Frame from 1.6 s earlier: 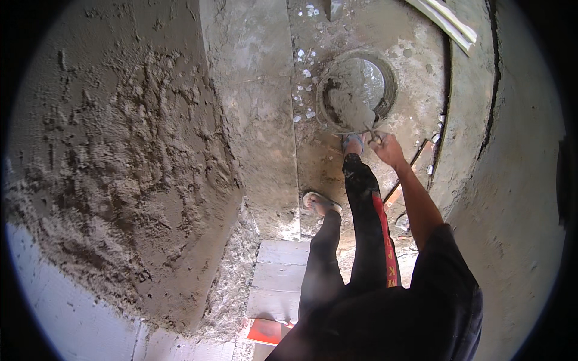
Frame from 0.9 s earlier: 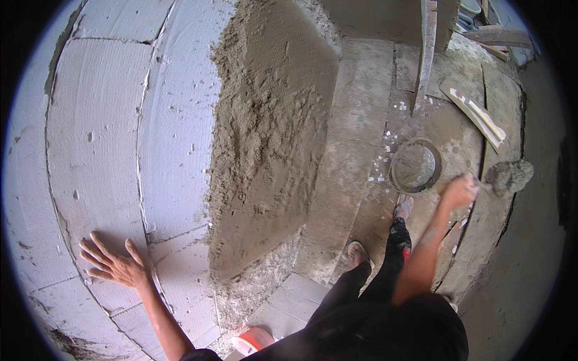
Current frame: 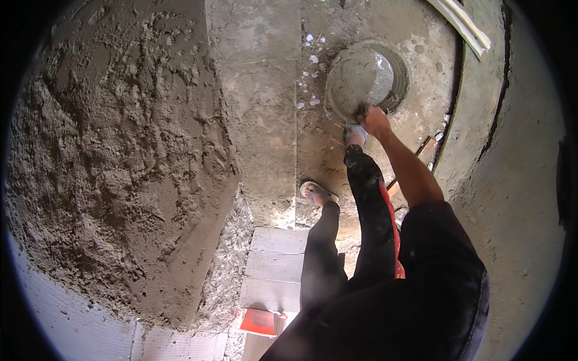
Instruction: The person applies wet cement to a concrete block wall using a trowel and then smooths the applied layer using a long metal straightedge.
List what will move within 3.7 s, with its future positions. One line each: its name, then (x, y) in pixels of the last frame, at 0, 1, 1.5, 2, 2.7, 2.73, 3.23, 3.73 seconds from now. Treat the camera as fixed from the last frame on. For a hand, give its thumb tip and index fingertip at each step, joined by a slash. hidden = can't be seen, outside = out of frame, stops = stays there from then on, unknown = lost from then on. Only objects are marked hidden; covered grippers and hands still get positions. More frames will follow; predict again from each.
metal trowel with wooden handle: (359, 90) (331, 106) (383, 88) (349, 106) (377, 76) (357, 71) (378, 83) (354, 104)
right hand: (365, 113)/(369, 112) (281, 141)/(288, 141) (394, 120)/(397, 121) (360, 131)/(363, 125) (339, 91)/(345, 93) (320, 89)/(327, 91) (382, 114)/(389, 114) (358, 133)/(361, 129)

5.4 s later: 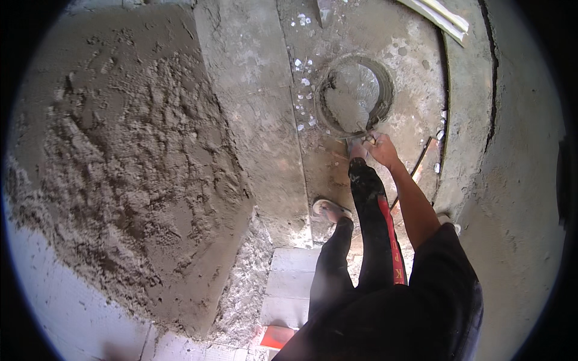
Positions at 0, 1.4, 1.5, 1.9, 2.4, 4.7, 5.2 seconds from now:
metal trowel with wooden handle: (353, 116) (368, 81) (362, 86) (350, 108) (354, 115) (407, 157) (299, 182)
right hand: (364, 141)/(367, 135) (379, 102)/(380, 100) (373, 104)/(374, 102) (354, 131)/(359, 129) (360, 149)/(361, 156) (327, 176)/(342, 171) (312, 219)/(318, 211)

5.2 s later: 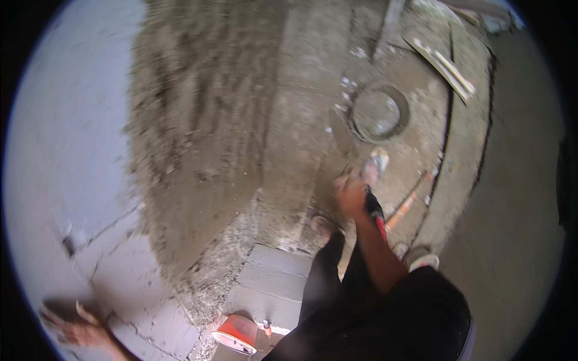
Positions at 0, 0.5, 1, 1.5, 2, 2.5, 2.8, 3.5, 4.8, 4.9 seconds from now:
metal trowel with wooden handle: (343, 146) (385, 123) (382, 121) (452, 173) (235, 251) (416, 141) (399, 103) (378, 130) (484, 219) (489, 226)
right hand: (342, 181)/(347, 179) (386, 137)/(389, 137) (385, 147)/(383, 146) (417, 188)/(415, 187) (244, 281)/(250, 268) (428, 165)/(433, 162) (402, 120)/(404, 119) (381, 156)/(383, 157) (468, 221)/(463, 219) (466, 220)/(462, 220)

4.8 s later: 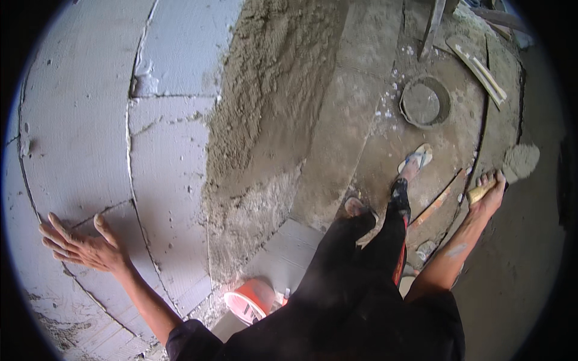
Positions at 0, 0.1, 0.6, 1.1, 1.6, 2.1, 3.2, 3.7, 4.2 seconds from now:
metal trowel with wooden handle: (512, 170) (517, 176) (289, 132) (442, 106) (437, 106) (419, 115) (346, 143) (483, 110) (467, 80)
left hand: (100, 214)/(50, 213) (98, 217)/(48, 216) (98, 216)/(48, 215) (101, 119)/(63, 113) (95, 120)/(56, 107) (94, 130)/(57, 122) unknown
right hand: (500, 173)/(495, 172) (498, 172)/(494, 172) (281, 184)/(291, 171) (453, 124)/(453, 125) (435, 126)/(438, 127) (418, 136)/(417, 138) (343, 177)/(348, 174) (490, 136)/(494, 139) (474, 92)/(476, 95)

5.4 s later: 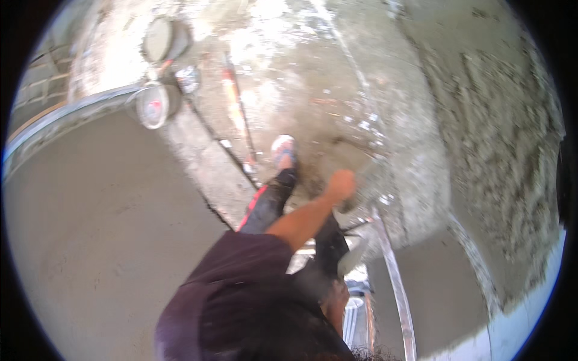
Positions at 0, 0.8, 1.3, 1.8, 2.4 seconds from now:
metal trowel with wooden handle: (350, 261) (336, 87) (322, 124) (332, 97) (463, 98)
cement-coated bucket with wire handle: (348, 176) (317, 110) (308, 109) (309, 107) (294, 108)
left hand: (353, 183)/(349, 183) (297, 107)/(293, 113) (284, 96)/(281, 107) (277, 93)/(275, 102) (256, 99)/(256, 98)
right hand: (337, 282)/(337, 281) (358, 100)/(352, 92) (338, 132)/(342, 128) (350, 118)/(358, 115) (460, 125)/(458, 123)

